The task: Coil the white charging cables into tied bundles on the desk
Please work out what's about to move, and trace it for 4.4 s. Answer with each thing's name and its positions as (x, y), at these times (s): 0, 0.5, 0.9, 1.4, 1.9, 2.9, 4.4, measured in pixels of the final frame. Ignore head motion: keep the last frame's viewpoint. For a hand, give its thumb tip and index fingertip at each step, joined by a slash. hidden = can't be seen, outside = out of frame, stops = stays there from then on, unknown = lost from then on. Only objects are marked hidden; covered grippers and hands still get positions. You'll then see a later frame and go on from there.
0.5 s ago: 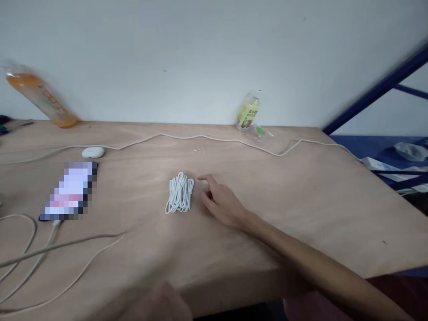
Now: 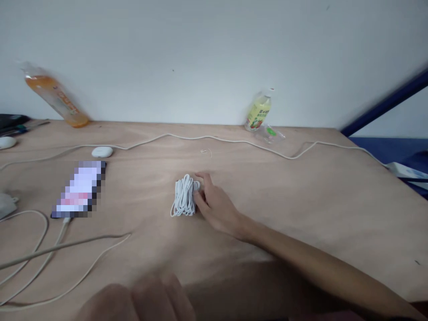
coiled white charging cable: hidden hidden hidden hidden hidden (161, 188) (150, 191)
coiled white charging cable: hidden hidden hidden hidden hidden (183, 197) (172, 196)
coiled white charging cable: hidden hidden hidden hidden hidden (190, 195) (183, 214)
right hand: (193, 193)/(192, 177) (194, 190)/(192, 177) (195, 189)/(189, 179) (195, 191)/(188, 180) (191, 197)/(184, 177) (192, 197)/(186, 177) (170, 185)/(167, 163)

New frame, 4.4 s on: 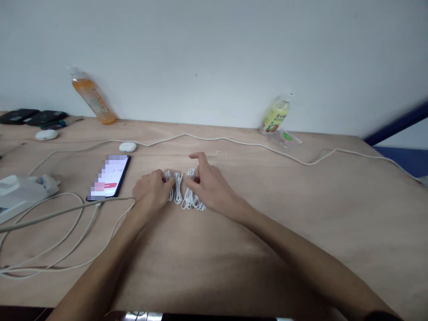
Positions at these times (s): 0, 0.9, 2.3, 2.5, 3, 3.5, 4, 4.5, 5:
coiled white charging cable: (169, 185) (166, 184) (181, 186) (170, 184) stops
coiled white charging cable: (178, 188) (172, 189) (187, 186) (177, 186) stops
coiled white charging cable: (189, 190) (185, 204) (198, 193) (196, 192) (187, 182) (183, 185) stops
coiled white charging cable: (201, 204) (201, 204) (201, 204) (201, 204) (201, 204) (201, 204) (210, 193) (241, 186) (234, 192)
left hand: (170, 177)/(167, 186) (171, 178)/(165, 183) (187, 179)/(182, 187) (175, 174)/(169, 181) (171, 174)/(165, 183) (168, 171)/(166, 180) (171, 170)/(165, 178) (231, 188)/(232, 188) (229, 188)/(227, 190)
right hand: (188, 180)/(186, 160) (178, 182)/(175, 169) (195, 184)/(199, 193) (194, 185)/(198, 191) (182, 177)/(188, 185) (191, 175)/(195, 188) (206, 193)/(209, 202) (228, 188)/(235, 196) (223, 201)/(227, 202)

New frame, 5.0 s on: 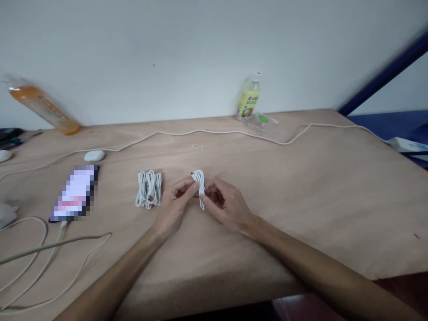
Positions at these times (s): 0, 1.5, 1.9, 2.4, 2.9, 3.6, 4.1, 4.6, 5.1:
left hand: (203, 183)/(205, 185) (204, 188)/(199, 184) (202, 185)/(201, 180) (204, 188)/(204, 181) (204, 188)/(204, 181) (204, 189)/(194, 183) (201, 185)/(191, 181) (205, 190)/(196, 184) (205, 192)/(195, 185)
right hand: (201, 197)/(206, 197) (207, 189)/(205, 194) (205, 191)/(202, 187) (203, 192)/(199, 192) (202, 193)/(200, 193) (202, 189)/(206, 195) (201, 197)/(200, 191) (205, 190)/(202, 193) (203, 192)/(204, 198)

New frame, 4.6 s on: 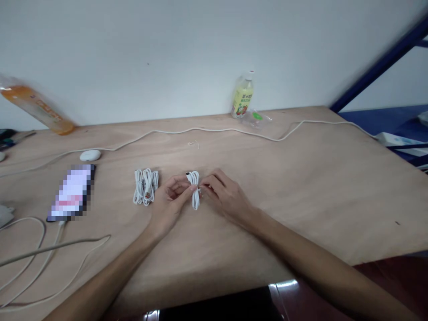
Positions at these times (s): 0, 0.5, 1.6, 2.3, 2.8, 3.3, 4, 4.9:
coiled white charging cable: (195, 189) (195, 190) (193, 188) (194, 189) (193, 190) (195, 188) (197, 191) (203, 191)
white twist tie: (199, 187) (199, 188) (198, 188) (198, 187) (197, 188) (200, 185) (202, 185) (202, 175)
left hand: (201, 187)/(192, 181) (201, 188)/(191, 182) (199, 185)/(189, 181) (200, 185)/(187, 182) (200, 185)/(191, 181) (200, 185)/(193, 180) (201, 193)/(206, 184) (200, 196)/(203, 191)
right hand: (201, 187)/(198, 190) (199, 189)/(201, 194) (200, 190)/(198, 191) (200, 190)/(200, 195) (200, 191)/(198, 195) (203, 187)/(199, 190) (204, 184)/(201, 189) (206, 172)/(209, 177)

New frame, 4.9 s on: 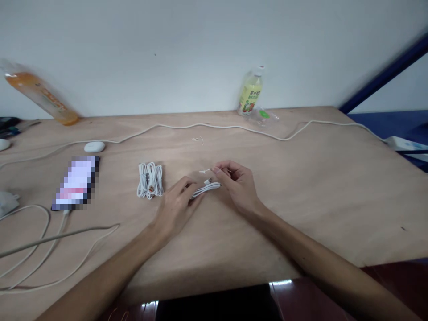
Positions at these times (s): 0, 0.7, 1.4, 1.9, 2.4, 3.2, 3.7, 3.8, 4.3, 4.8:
coiled white charging cable: (207, 187) (202, 195) stops
white twist tie: (207, 170) (203, 183) stops
left hand: (203, 191)/(206, 187) (205, 181)/(204, 192) (201, 184)/(203, 192) (200, 187)/(202, 193) (199, 182)/(201, 188) stops
right hand: (210, 167)/(213, 173) (206, 181)/(207, 186) (204, 184)/(203, 188) (203, 183)/(209, 192) (205, 183)/(204, 188) (208, 182)/(205, 187) (207, 185)/(202, 185) (208, 184)/(201, 185) (206, 184)/(201, 188) (206, 185)/(202, 189)

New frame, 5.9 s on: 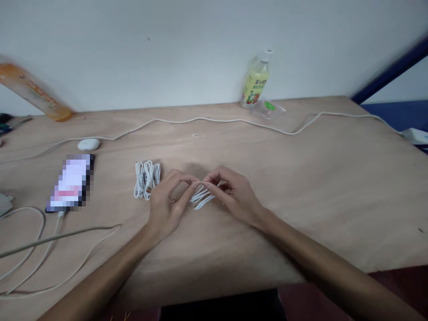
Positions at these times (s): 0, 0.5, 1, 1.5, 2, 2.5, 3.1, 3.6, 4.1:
white twist tie: (201, 182) (202, 181) (203, 182) (205, 177) (204, 175) stops
right hand: (205, 183)/(203, 187) (205, 184)/(203, 187) (206, 182)/(204, 186) (211, 177)/(210, 174) (207, 182)/(201, 184) (206, 182)/(198, 183) (210, 185)/(199, 187) (212, 181)/(199, 184) (210, 183)/(204, 186)

